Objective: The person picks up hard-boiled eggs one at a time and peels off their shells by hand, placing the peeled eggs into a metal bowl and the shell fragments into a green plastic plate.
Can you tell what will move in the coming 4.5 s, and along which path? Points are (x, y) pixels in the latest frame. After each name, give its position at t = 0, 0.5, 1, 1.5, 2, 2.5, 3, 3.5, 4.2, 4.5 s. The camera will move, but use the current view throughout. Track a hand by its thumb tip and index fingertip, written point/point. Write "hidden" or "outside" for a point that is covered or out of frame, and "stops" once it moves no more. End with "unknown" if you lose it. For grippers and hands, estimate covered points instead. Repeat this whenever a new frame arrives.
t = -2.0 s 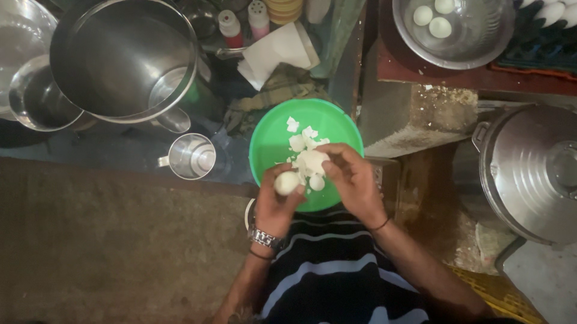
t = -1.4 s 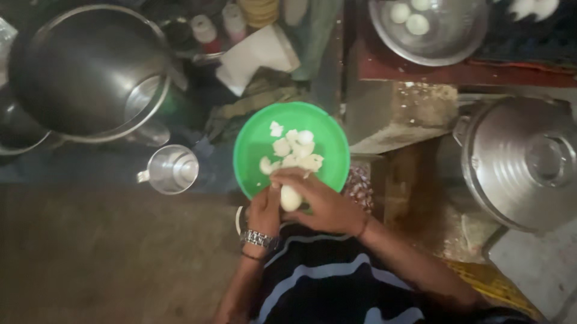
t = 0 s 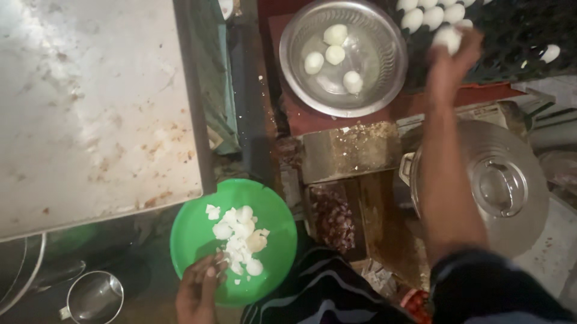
white hard-boiled egg: (447, 40) (366, 155) (231, 284) (213, 302) (213, 307) (207, 310) (210, 303) (216, 310) (215, 303) (212, 312)
left hand: (211, 270)/(211, 258) (214, 277)/(216, 262) (248, 295)/(223, 270) (234, 313)/(205, 283) (229, 317)/(203, 288) (229, 318)/(204, 286) (219, 323)/(203, 279) (235, 313)/(217, 284) (228, 312)/(206, 277) (241, 314)/(195, 277)
right hand: (436, 48)/(453, 31) (366, 161)/(367, 147) (233, 285)/(230, 261) (223, 307)/(214, 288) (228, 310)/(212, 291) (214, 318)/(202, 296) (217, 305)/(203, 286) (218, 308)/(202, 297) (222, 300)/(210, 279) (212, 311)/(204, 300)

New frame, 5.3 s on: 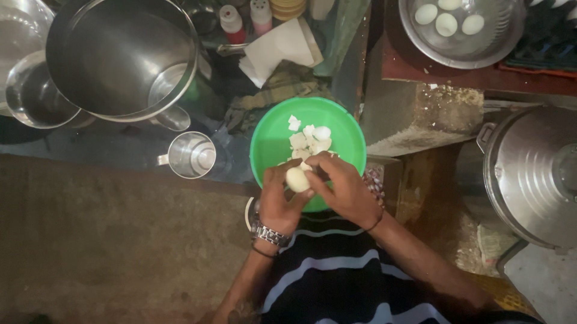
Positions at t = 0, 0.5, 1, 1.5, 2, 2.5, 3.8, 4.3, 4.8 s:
white hard-boiled egg: (298, 179) (299, 179) (296, 172) (305, 176) (288, 173) (347, 145) hidden hidden hidden
white hard-boiled egg: hidden hidden hidden hidden hidden hidden outside (459, 105) (320, 160)
left hand: (314, 193)/(297, 158) (310, 193)/(297, 163) (308, 186)/(290, 160) (303, 184)/(293, 160) (271, 169)/(292, 161) (300, 183)/(308, 176) (295, 161)/(293, 151) (305, 162)/(304, 150) (331, 178)/(312, 145)
right hand: (308, 175)/(308, 163) (321, 162)/(320, 152) (312, 171)/(301, 158) (330, 156)/(317, 147) (321, 161)/(320, 135) (335, 148)/(339, 139) outside (460, 115)/(461, 96) (329, 158)/(320, 142)

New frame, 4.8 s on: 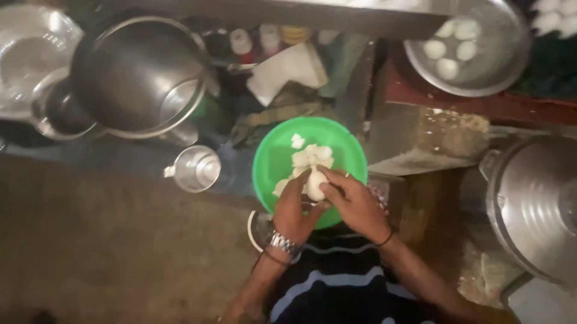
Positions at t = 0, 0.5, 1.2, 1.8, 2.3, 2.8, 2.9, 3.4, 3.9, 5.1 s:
white hard-boiled egg: (316, 185) (296, 196) (300, 201) (297, 197) (296, 197) (296, 200) (296, 200) (300, 199) (295, 198) (305, 206)
left hand: (327, 203)/(310, 169) (309, 207)/(292, 181) (303, 215)/(296, 185) (301, 212)/(294, 183) (303, 213)/(296, 178) (306, 209)/(297, 184) (306, 208)/(297, 185) (306, 207)/(303, 183) (310, 211)/(292, 182) (310, 218)/(302, 191)
right hand: (325, 184)/(318, 167) (306, 199)/(298, 177) (313, 196)/(301, 182) (306, 200)/(299, 181) (308, 198)/(302, 181) (303, 205)/(300, 183) (302, 204)/(301, 183) (316, 193)/(304, 181) (305, 208)/(308, 198) (316, 195)/(307, 188)

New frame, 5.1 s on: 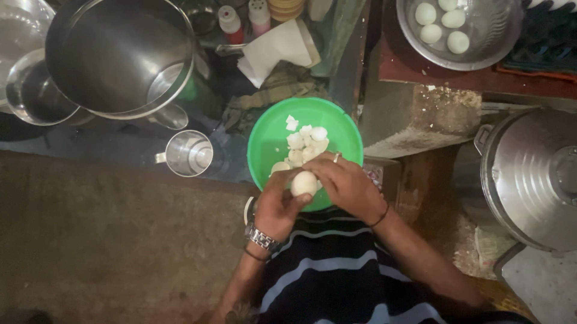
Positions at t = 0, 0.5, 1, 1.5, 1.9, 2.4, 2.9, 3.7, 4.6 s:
left hand: (310, 196)/(300, 171) (309, 193)/(298, 168) (309, 192)/(298, 169) (308, 192)/(299, 168) (307, 188)/(293, 166) (302, 188)/(293, 163) (303, 191)/(300, 164) (309, 192)/(290, 153) (314, 194)/(295, 159)
right hand: (315, 173)/(306, 166) (307, 179)/(303, 166) (310, 175)/(304, 165) (318, 167)/(310, 162) (308, 178)/(300, 162) (314, 171)/(304, 161) (315, 166)/(311, 160) (316, 170)/(308, 160) (321, 164)/(317, 158)

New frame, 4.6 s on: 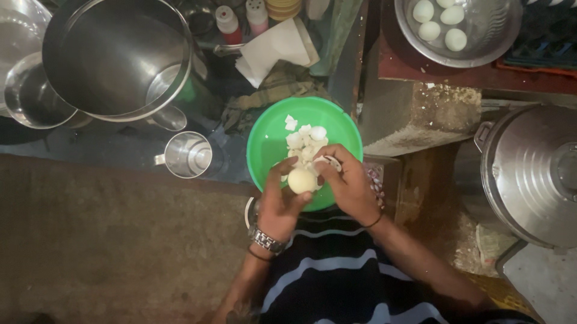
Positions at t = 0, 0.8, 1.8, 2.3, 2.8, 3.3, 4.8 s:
white hard-boiled egg: (302, 181) (291, 182) (295, 183) (298, 178) (289, 175) (277, 169) hidden
left hand: (313, 194)/(294, 159) (312, 194)/(285, 168) (306, 194)/(297, 166) (304, 187)/(284, 158) (276, 176)/(283, 165) (265, 171)/(270, 166) (296, 158)/(297, 158)
right hand: (319, 164)/(316, 158) (307, 172)/(304, 150) (308, 173)/(305, 153) (305, 180)/(300, 161) (314, 167)/(309, 143) (318, 181)/(299, 142) outside

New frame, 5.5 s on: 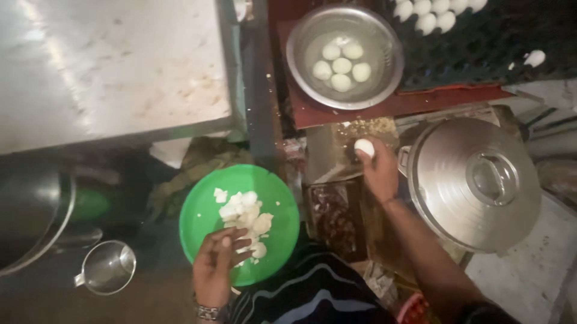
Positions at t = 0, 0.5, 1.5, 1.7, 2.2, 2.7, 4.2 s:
white hard-boiled egg: (364, 148) (233, 262) (221, 277) (217, 276) (217, 275) (220, 277) (224, 279)
left hand: (227, 242)/(234, 233) (248, 270)/(224, 249) (233, 286)/(213, 261) (228, 284)/(212, 258) (225, 282)/(212, 260) (227, 282)/(214, 262) (224, 283)/(222, 257)
right hand: (358, 153)/(361, 143) (236, 260)/(230, 246) (231, 284)/(219, 261) (231, 282)/(218, 260) (231, 290)/(225, 269) (233, 280)/(227, 270) (231, 285)/(229, 272)

